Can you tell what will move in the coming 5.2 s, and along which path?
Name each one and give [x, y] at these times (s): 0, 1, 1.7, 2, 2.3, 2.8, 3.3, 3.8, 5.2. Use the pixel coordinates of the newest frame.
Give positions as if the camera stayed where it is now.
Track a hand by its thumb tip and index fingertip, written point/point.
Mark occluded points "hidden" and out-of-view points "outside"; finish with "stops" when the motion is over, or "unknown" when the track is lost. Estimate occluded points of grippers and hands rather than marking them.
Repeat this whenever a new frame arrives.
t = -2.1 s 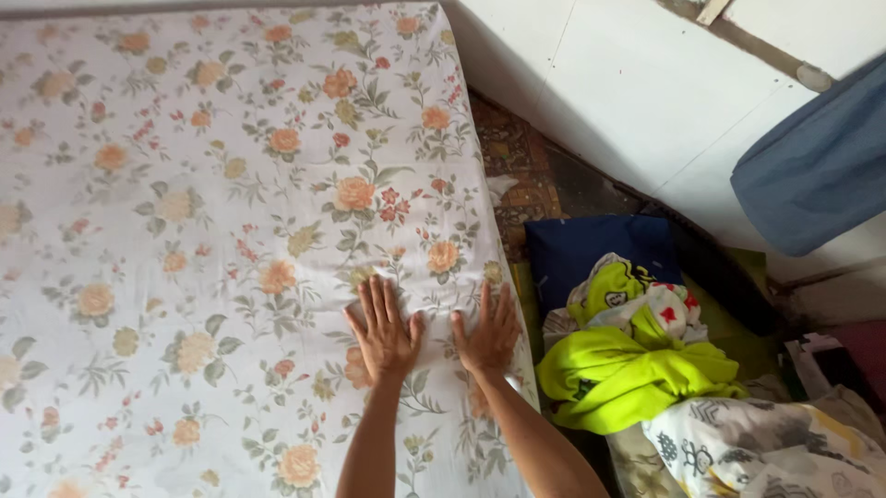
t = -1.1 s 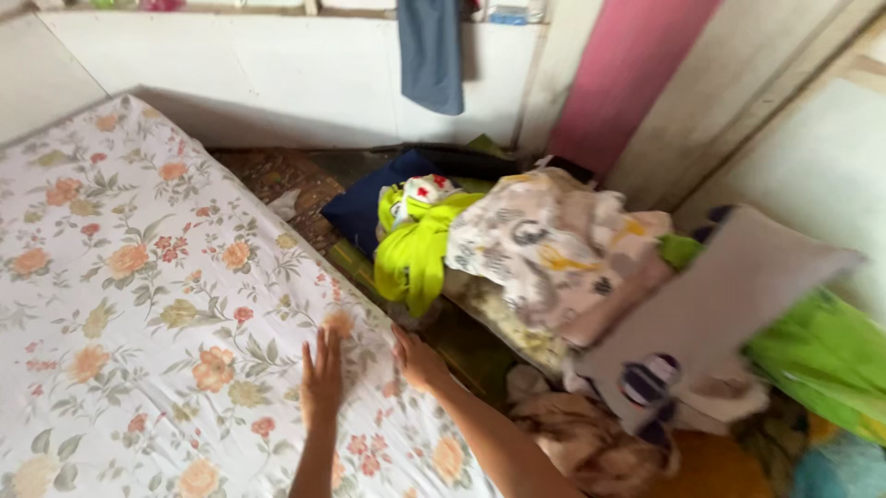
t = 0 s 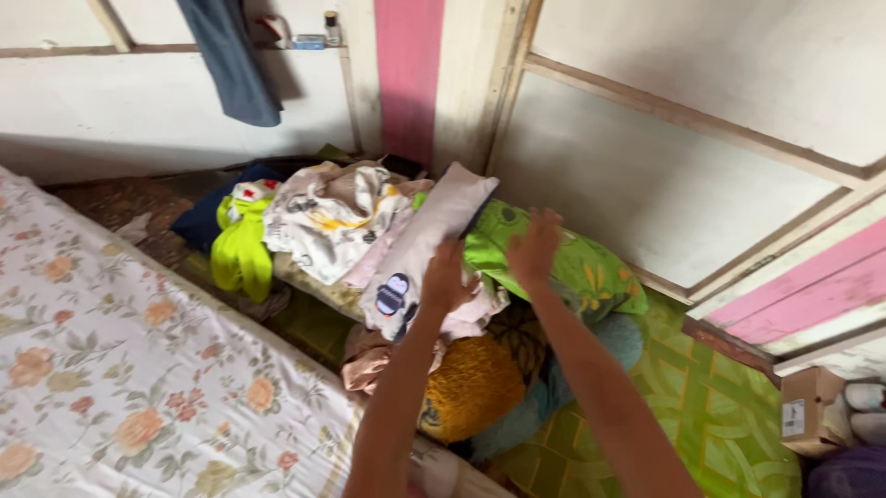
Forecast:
green floral pillow: [561, 263] [585, 248] [263, 192] outside outside outside outside outside hidden
left hand: [473, 281]/[466, 242] [529, 250]/[552, 231] [145, 306]/[130, 255] outside outside outside outside outside unknown
right hand: [517, 237]/[537, 210] [601, 231]/[593, 223] [309, 166]/[297, 156] [43, 346]/[39, 329] outside outside [107, 473]/[15, 480] outside unknown

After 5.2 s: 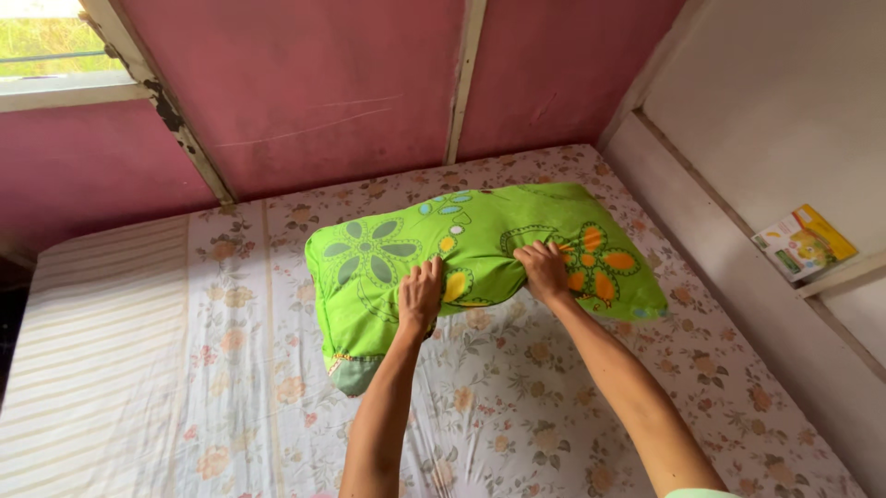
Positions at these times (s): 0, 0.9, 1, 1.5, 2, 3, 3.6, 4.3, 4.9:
green floral pillow: [478, 260] [448, 172] [448, 174] [457, 159] [449, 153] [429, 182] [429, 182] hidden hidden
left hand: [429, 288]/[434, 265] [402, 207]/[404, 183] [402, 206]/[403, 182] [423, 175]/[426, 157] [399, 201]/[417, 168] [380, 194]/[370, 157] [508, 237]/[514, 199] outside outside
right hand: [531, 263]/[518, 256] [493, 176]/[485, 173] [492, 177]/[484, 174] [501, 159]/[492, 154] [496, 194]/[488, 159] [456, 191]/[473, 154] [561, 265]/[598, 232] outside outside

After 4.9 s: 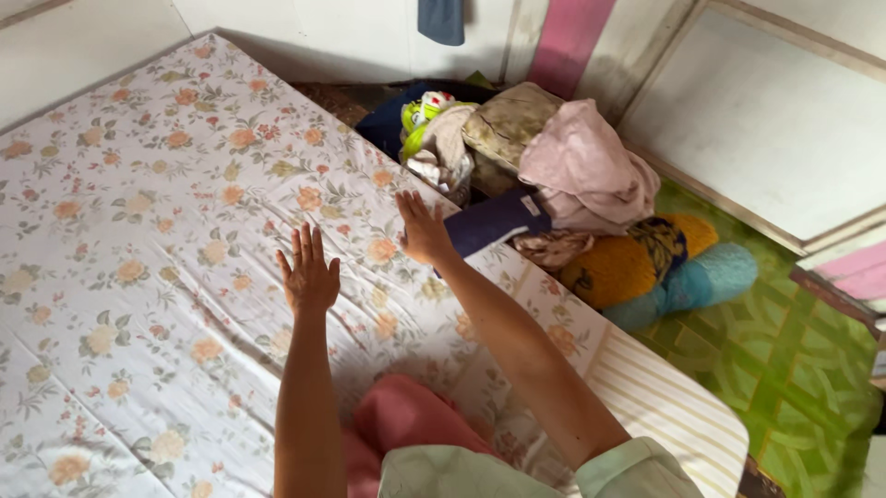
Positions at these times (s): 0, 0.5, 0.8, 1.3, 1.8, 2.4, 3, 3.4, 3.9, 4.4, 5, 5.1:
long navy and grey penguin pillow: [487, 225] [487, 225] [487, 225] [487, 225] [487, 225] [473, 228] [373, 227] [344, 228] [313, 271] stops
pink satin cloth: [584, 166] [584, 166] [584, 166] [584, 166] [584, 166] [584, 166] [584, 166] [584, 166] [584, 166] [584, 166] [563, 160] [530, 171]
left hand: [338, 259]/[315, 228] [434, 239]/[420, 204] [497, 232]/[489, 198] [521, 225]/[519, 189] [463, 205]/[453, 173] [468, 232]/[460, 196] [369, 243]/[361, 201] [364, 264]/[341, 217] [470, 212]/[464, 168] [529, 189]/[527, 158] [501, 154]/[504, 146] [467, 152]/[467, 143]
right hand: [401, 239]/[399, 194] [491, 236]/[504, 189] [547, 228]/[565, 185] [569, 221]/[585, 187] [504, 208]/[510, 175] [490, 221]/[473, 199] [419, 232]/[402, 197] [405, 251]/[384, 216] [511, 191]/[515, 160] [552, 182]/[573, 149] [530, 149]/[532, 135] [508, 140]/[507, 129]

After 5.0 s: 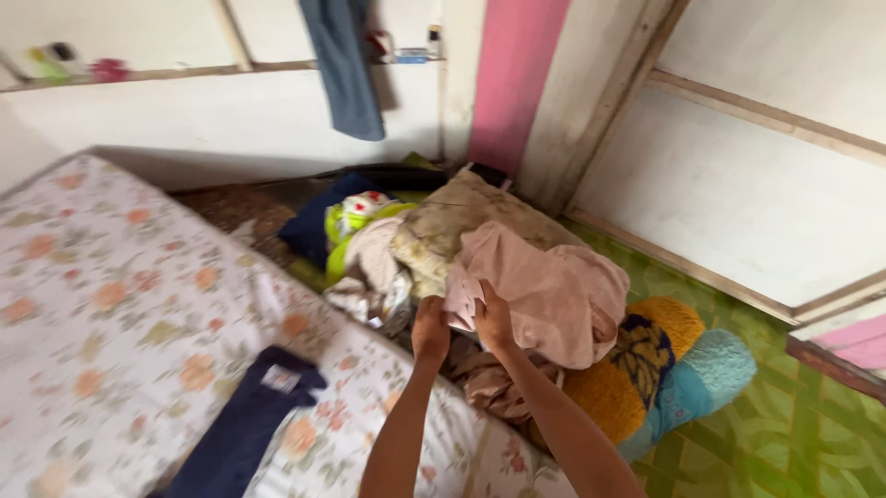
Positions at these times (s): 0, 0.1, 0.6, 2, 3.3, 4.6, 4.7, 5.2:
pink satin cloth: [526, 290] [485, 316] [291, 485] outside outside outside outside outside
left hand: [441, 312]/[444, 300] [394, 316]/[393, 303] [142, 460]/[152, 446] outside outside outside outside outside
right hand: [478, 299]/[478, 281] [443, 304]/[440, 290] [241, 419]/[248, 397] outside outside outside outside outside

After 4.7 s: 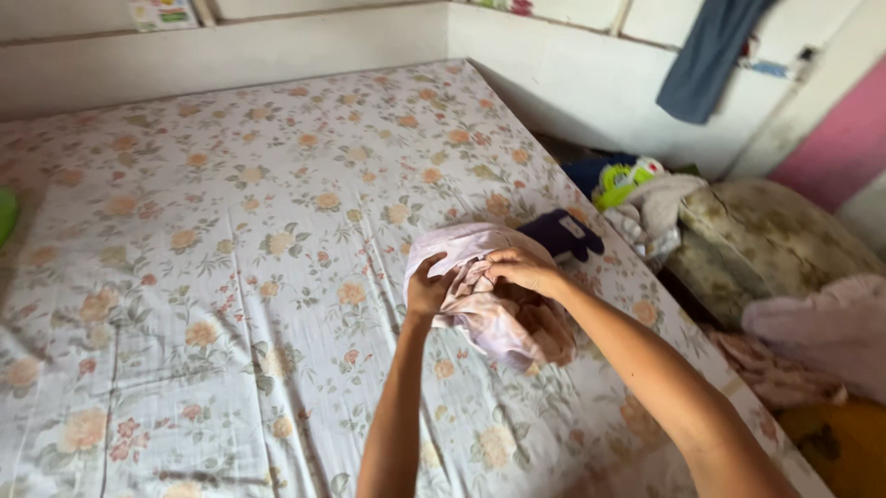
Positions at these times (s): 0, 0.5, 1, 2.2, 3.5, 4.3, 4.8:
pink satin cloth: [487, 290] [508, 305] [482, 333] [479, 371] [445, 380] [440, 367] [448, 394]
left hand: [454, 273]/[445, 257] [476, 298]/[447, 278] [412, 289]/[412, 297] [464, 331]/[466, 328] [404, 331]/[393, 302] [401, 309]/[388, 290] [453, 352]/[450, 316]
right hand: [486, 278]/[487, 281] [502, 281]/[498, 285] [482, 337]/[478, 323] [476, 331]/[473, 331] [473, 305]/[468, 303] [486, 330]/[485, 309] [480, 313]/[466, 328]

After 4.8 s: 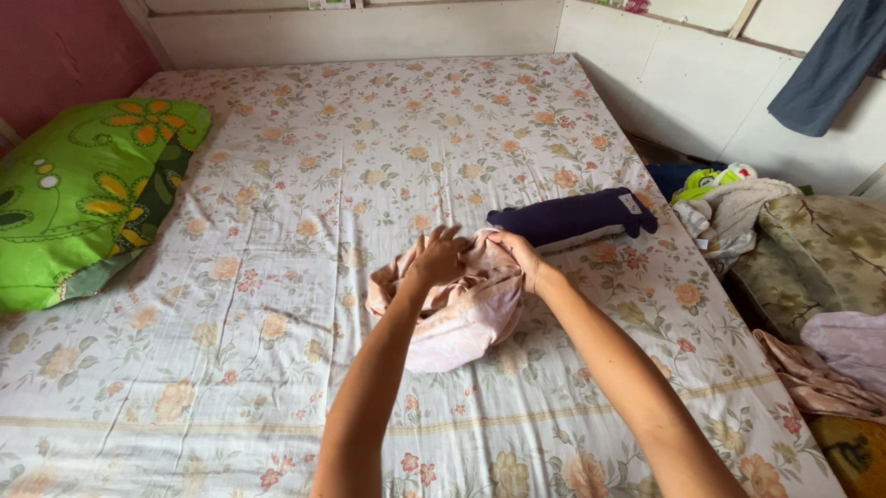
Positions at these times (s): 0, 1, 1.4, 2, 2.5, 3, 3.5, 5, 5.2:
pink satin cloth: [450, 300] [472, 308] [471, 314] [458, 304] [454, 309] [457, 303] [475, 299] [474, 296] [479, 287]
left hand: [463, 267]/[468, 238] [444, 268]/[441, 252] [452, 238]/[449, 249] [455, 275]/[430, 235] [431, 246]/[430, 252] [430, 239]/[440, 246] [479, 250]/[465, 258] [480, 218]/[469, 202] [469, 231]/[461, 227]
right hand: [493, 239]/[479, 251] [506, 242]/[506, 251] [502, 252]/[510, 240] [495, 245]/[488, 245] [489, 243]/[490, 244] [479, 238]/[478, 238] [500, 228]/[496, 235] [487, 206]/[483, 199] [514, 188]/[515, 181]

